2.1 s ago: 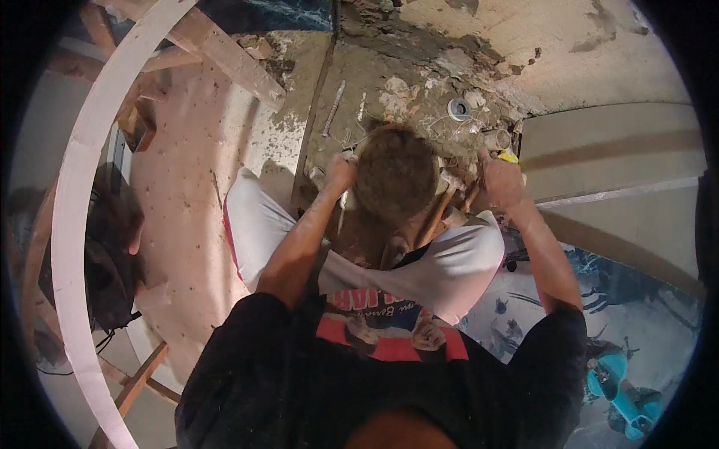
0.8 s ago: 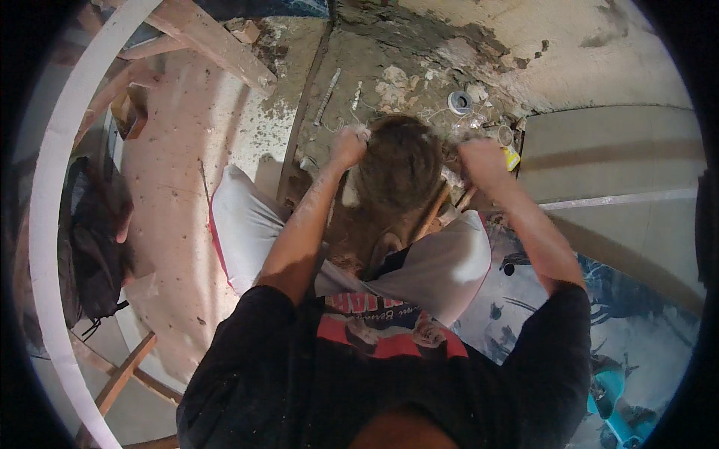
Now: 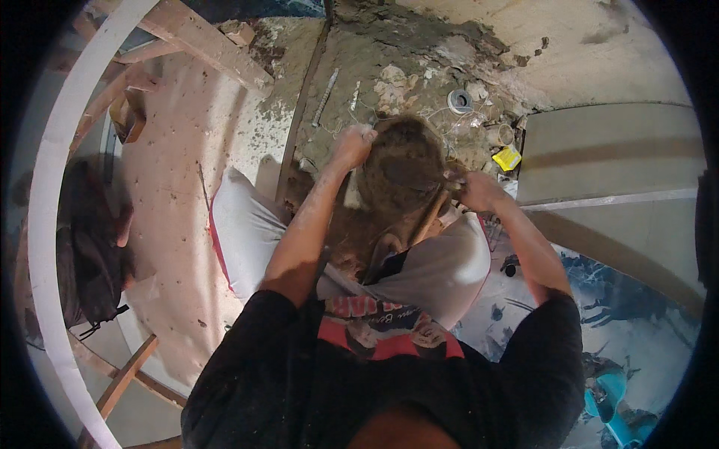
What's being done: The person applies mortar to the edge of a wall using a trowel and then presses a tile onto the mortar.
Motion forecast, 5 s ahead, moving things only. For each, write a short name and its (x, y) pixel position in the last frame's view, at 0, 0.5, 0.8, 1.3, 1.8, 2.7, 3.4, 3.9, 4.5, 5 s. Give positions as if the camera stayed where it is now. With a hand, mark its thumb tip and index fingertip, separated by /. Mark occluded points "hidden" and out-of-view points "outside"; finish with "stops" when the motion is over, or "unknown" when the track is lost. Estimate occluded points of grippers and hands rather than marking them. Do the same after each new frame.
pointed trowel with wooden handle: (433, 176) (412, 199) (437, 180) (442, 180) (416, 198) (455, 178) (434, 181) (451, 174) (440, 175) (448, 167)
right hand: (455, 192)/(455, 178) (418, 209)/(425, 213) (446, 205)/(449, 191) (470, 203)/(467, 188) (426, 208)/(429, 203) (478, 202)/(481, 186) (445, 194)/(447, 178) (478, 198)/(483, 185) (461, 201)/(462, 186) (479, 194)/(481, 182)

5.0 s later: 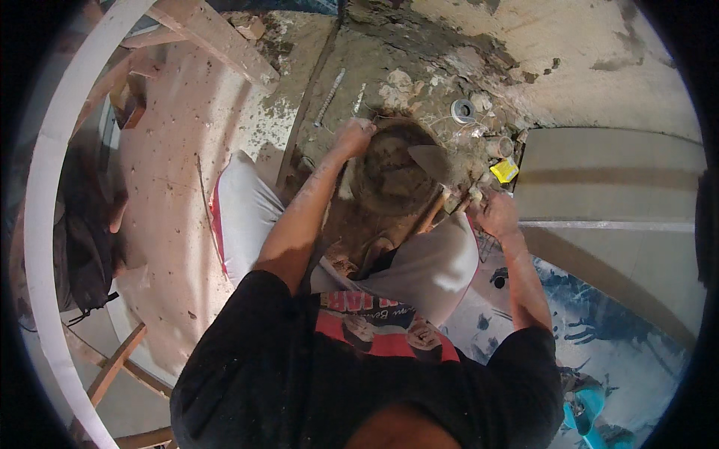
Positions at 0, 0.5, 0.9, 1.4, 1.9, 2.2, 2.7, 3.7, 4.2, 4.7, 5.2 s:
pointed trowel with wooden handle: (447, 177) (435, 189) (456, 160) (510, 72) hidden hidden hidden hidden hidden hidden hidden
left hand: (373, 128)/(371, 129) (370, 129)/(373, 131) (362, 96)/(358, 94) unknown
right hand: (475, 207)/(478, 195) (447, 207)/(446, 182) (475, 188)/(477, 173) (576, 144)/(571, 104) unknown

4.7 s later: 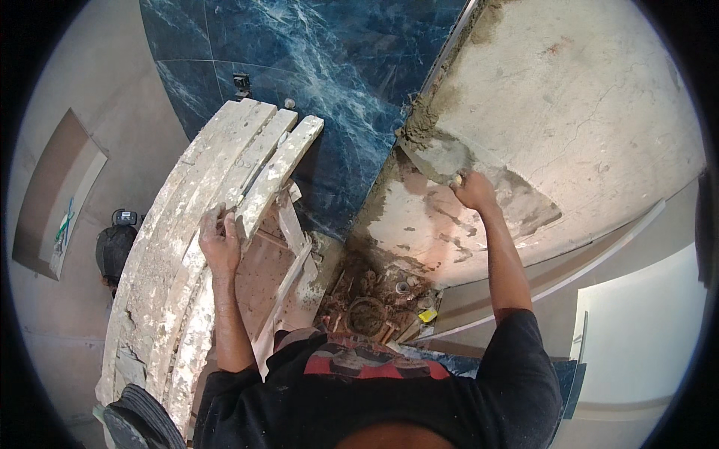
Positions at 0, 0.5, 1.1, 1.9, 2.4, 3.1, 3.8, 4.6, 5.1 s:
pointed trowel with wooden handle: (440, 166) (460, 147) (457, 168) (452, 145) (429, 153) (422, 165) (421, 186) (449, 155) (478, 120)
left hand: (229, 216)/(223, 206) (232, 216)/(228, 206) (234, 218)/(229, 207) (240, 217)/(234, 207) (240, 218)/(237, 207) (241, 219)/(239, 208) (245, 220)/(244, 209) stops
right hand: (453, 184)/(460, 176) (479, 166)/(488, 154) (489, 202)/(484, 180) (463, 170)/(463, 175) (430, 185)/(442, 183) (419, 195)/(430, 191) (427, 212)/(434, 208) (464, 175)/(472, 174) (497, 146)/(504, 142)

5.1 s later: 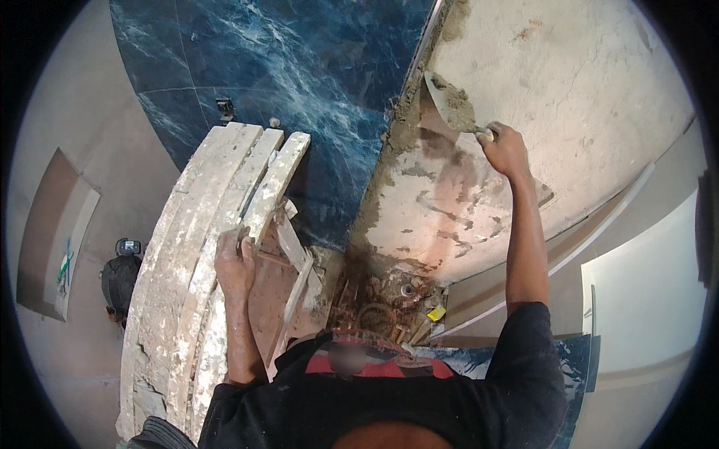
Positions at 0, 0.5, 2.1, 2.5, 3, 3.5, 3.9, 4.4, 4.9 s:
pointed trowel with wooden handle: (458, 114) (444, 159) (443, 174) (449, 193) (459, 258) (451, 308) (411, 340) (378, 335) (379, 334)
left hand: (245, 240)/(243, 230) (244, 243)/(242, 233) (423, 54)/(405, 12) (420, 54)/(429, 27) (426, 51)/(433, 26) unknown
right hand: (481, 137)/(487, 132) (489, 186)/(478, 179) (453, 198)/(446, 198) (457, 218)/(450, 219) (464, 277)/(461, 278) (449, 331)/(452, 327) (419, 356)/(421, 345) (380, 342)/(382, 341) (380, 340)/(384, 341)

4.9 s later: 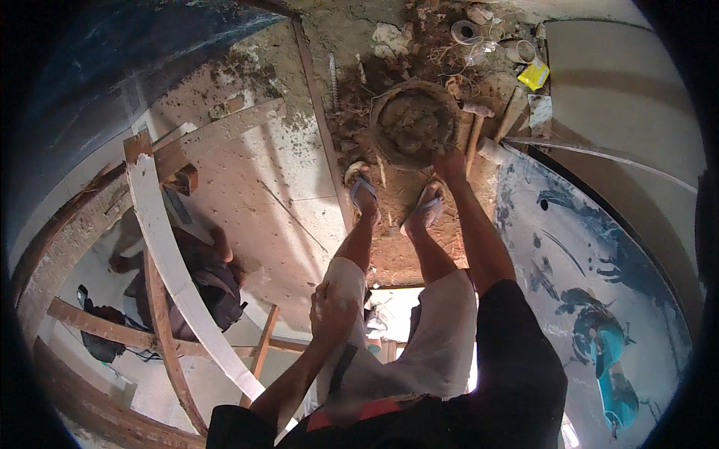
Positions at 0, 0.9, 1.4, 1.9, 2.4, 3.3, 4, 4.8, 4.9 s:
pointed trowel with wooden handle: (429, 137) (451, 139) (428, 147) (439, 148) (430, 145) (573, 248) hidden hidden hidden
right hand: (434, 152)/(443, 149) (461, 169)/(471, 161) (430, 157)/(436, 152) (445, 166)/(454, 154) (434, 157)/(442, 147) (564, 308)/(592, 251) unknown

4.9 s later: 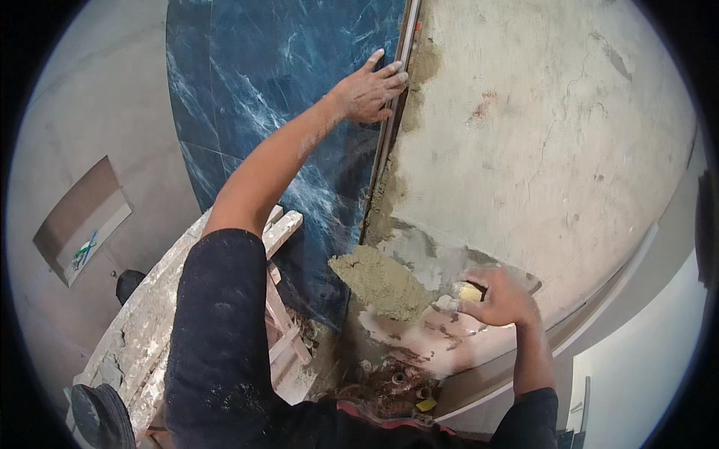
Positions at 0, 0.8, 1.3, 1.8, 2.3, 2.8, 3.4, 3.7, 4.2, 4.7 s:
pointed trowel with wooden handle: (404, 290) (361, 239) (355, 225) (472, 44) (453, 45) (477, 17) outside (498, 1) (471, 4) (477, 0)
left hand: (392, 107)/(402, 86) (395, 91)/(405, 71) (396, 87)/(406, 64) (397, 87)/(406, 62) (400, 87)/(410, 64) stops
right hand: (461, 307)/(462, 284) (465, 262)/(454, 217) (471, 233)/(450, 186) (485, 73)/(474, 77) (482, 67)/(491, 78) (523, 36)/(534, 42) (485, 13)/(468, 17) (516, 32)/(502, 34) (508, 20)/(513, 30) (525, 27)/(529, 33)

